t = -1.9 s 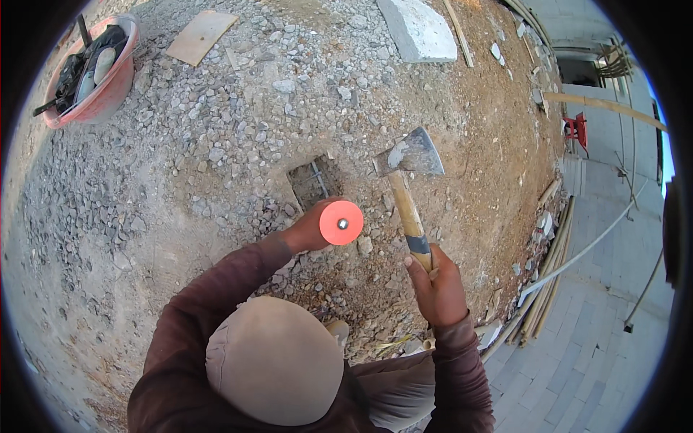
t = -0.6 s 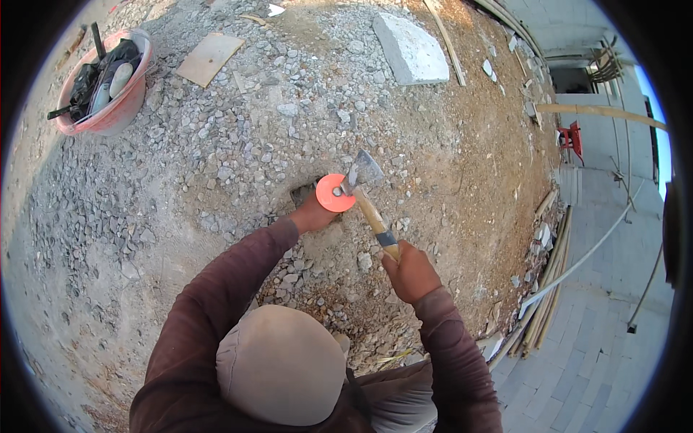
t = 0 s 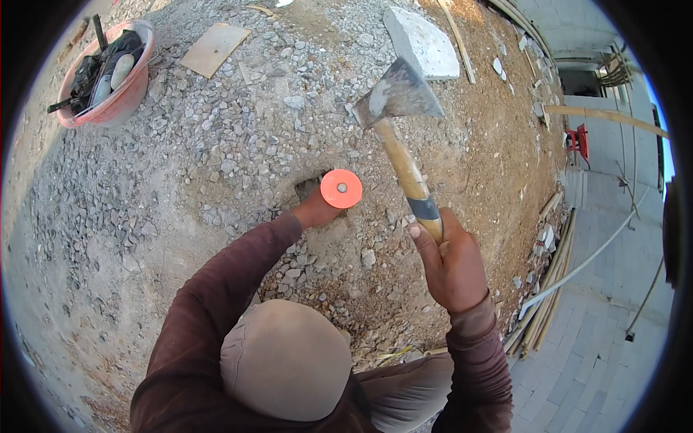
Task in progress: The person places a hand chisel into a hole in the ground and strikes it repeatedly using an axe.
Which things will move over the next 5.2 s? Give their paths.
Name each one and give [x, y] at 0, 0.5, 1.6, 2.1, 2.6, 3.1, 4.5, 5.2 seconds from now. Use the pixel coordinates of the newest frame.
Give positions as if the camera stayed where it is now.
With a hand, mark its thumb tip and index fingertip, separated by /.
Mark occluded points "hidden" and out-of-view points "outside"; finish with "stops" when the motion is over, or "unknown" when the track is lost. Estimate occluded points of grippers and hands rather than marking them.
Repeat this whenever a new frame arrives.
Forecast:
hand chisel with orange guard: [340, 189] [344, 190] [348, 252] [338, 188] [320, 168] [328, 181] [332, 191] [337, 280]
axe with taped wooden handle: [405, 169] [404, 187] [394, 276] [411, 263] [403, 182] [358, 176] [373, 211] [381, 219]
left hand: [352, 200]/[355, 188] [348, 199]/[354, 190] [355, 256]/[357, 247] [346, 199]/[352, 184] [333, 170]/[330, 169] [340, 180]/[342, 169] [350, 190]/[352, 179] [341, 263]/[348, 251]
right hand: [426, 228]/[437, 227] [413, 238]/[427, 240] [395, 314]/[401, 312] [405, 310]/[406, 310] [415, 245]/[418, 236] [390, 212]/[404, 208] [388, 238]/[402, 236] [393, 267]/[402, 267]

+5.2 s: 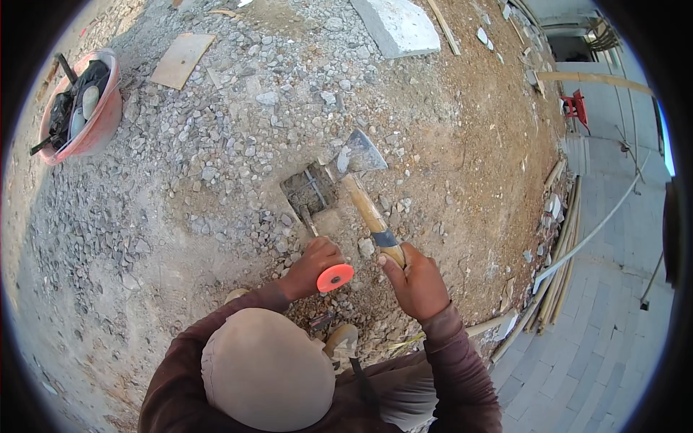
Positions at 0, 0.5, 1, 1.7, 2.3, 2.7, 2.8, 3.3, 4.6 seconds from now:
hand chisel with orange guard: [332, 275] [328, 187] [323, 193] [324, 279] [338, 183] [339, 174] [346, 175] [340, 178] [311, 216]
axe with taped wooden handle: [366, 208] [411, 199] [354, 213] [408, 213] [404, 257] [598, 322] [415, 206] [431, 245] [422, 251]
left hand: [335, 257]/[340, 243] [336, 196]/[340, 179] [337, 197]/[340, 183] [328, 270]/[334, 266] [346, 194]/[352, 178] [344, 185]/[349, 171] [350, 189]/[356, 175] [350, 188]/[364, 179] [325, 220]/[328, 210]
right hand: [384, 258]/[395, 256] [419, 260]/[419, 260] [379, 258]/[391, 251] [401, 269]/[407, 269] [403, 305]/[408, 302] [500, 287]/[485, 273] [405, 264]/[410, 259] [416, 297]/[416, 294] [402, 303]/[399, 304]

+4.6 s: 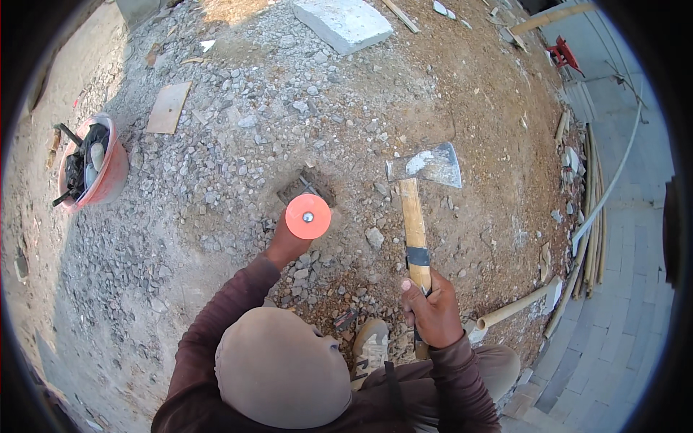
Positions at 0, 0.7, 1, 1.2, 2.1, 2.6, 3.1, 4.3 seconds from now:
hand chisel with orange guard: [307, 216] [321, 165] [328, 161] [328, 164] [302, 213] [317, 172] [320, 188] [309, 184]
axe with taped wooden handle: [414, 220] [403, 222] [461, 168] [515, 128] [400, 201] [500, 116] [393, 180] [365, 209]
left hand: [322, 218]/[322, 207] [331, 169]/[336, 161] [337, 170]/[339, 163] [340, 170]/[341, 165] [312, 220]/[318, 203] [327, 183]/[329, 174] [329, 212]/[330, 199] [322, 194]/[323, 180]
right hand: [404, 279]/[404, 282] [407, 279]/[406, 275] [448, 227]/[444, 226] [439, 187]/[435, 184] [403, 259]/[406, 256] [461, 187]/[452, 186] [407, 240]/[414, 235] [382, 255]/[391, 251]

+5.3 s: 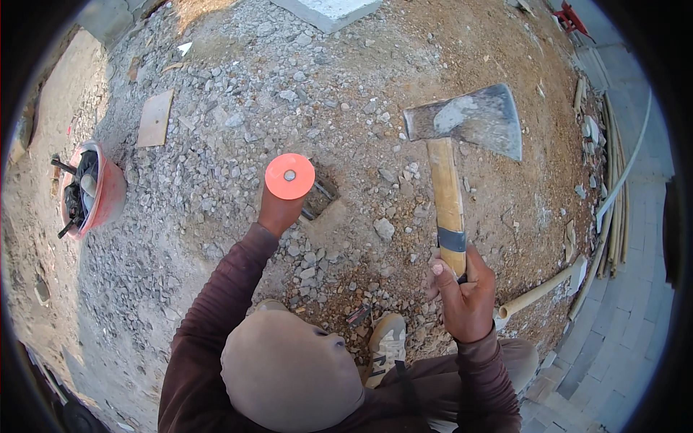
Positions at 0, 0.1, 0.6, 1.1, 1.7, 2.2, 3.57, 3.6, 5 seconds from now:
hand chisel with orange guard: [290, 176] [293, 178] [251, 160] [281, 147] [278, 161] [336, 190] [297, 178] [290, 174] [346, 208]
axe with taped wooden handle: [447, 193] [556, 183] [408, 207] [401, 212] [319, 191] [430, 188] [442, 246] [439, 241] [428, 230]
left hand: [307, 183]/[303, 165] [303, 186]/[298, 167] [271, 157]/[270, 150] [294, 151]/[295, 141] [303, 157]/[302, 147] [347, 192]/[342, 175] [303, 176]/[305, 167] [298, 172]/[300, 163] [354, 204]/[348, 190]
right hand: [435, 263]/[441, 257] [442, 253]/[446, 240] [404, 270]/[407, 266] [405, 274]/[406, 270] [349, 235]/[360, 225] [426, 252]/[429, 249] [436, 297]/[438, 298] [431, 291]/[433, 294] [431, 278]/[433, 279]

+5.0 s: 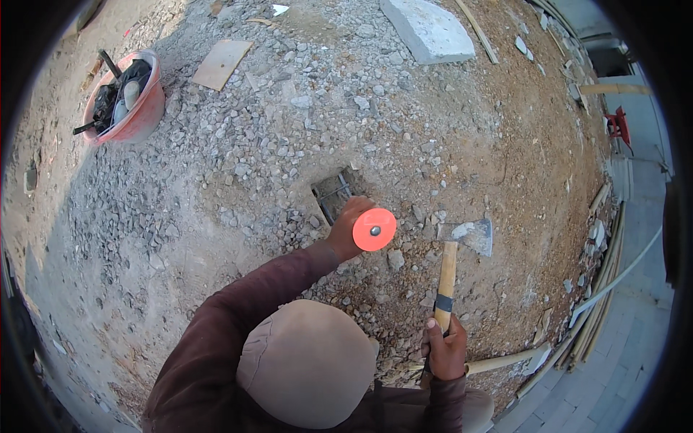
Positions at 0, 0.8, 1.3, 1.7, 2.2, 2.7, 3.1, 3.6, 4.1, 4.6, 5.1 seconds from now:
hand chisel with orange guard: [372, 228] [248, 232] [216, 258] [226, 254] [232, 252] [232, 248] stops
axe with taped wooden handle: [447, 275] [372, 299] [364, 302] [364, 302] hidden hidden hidden hidden hidden hidden hidden
left hand: [381, 227]/[381, 212] [257, 240]/[261, 229] [223, 264]/[209, 251] [233, 262]/[215, 242] [234, 259]/[221, 242] [234, 255]/[220, 239] stops
right hand: [429, 317]/[429, 318] [385, 325]/[392, 322] [352, 260]/[362, 241] [323, 238]/[335, 201] [331, 226]/[337, 191] [332, 223]/[337, 189] [327, 222]/[333, 184] [327, 222]/[331, 186] unknown

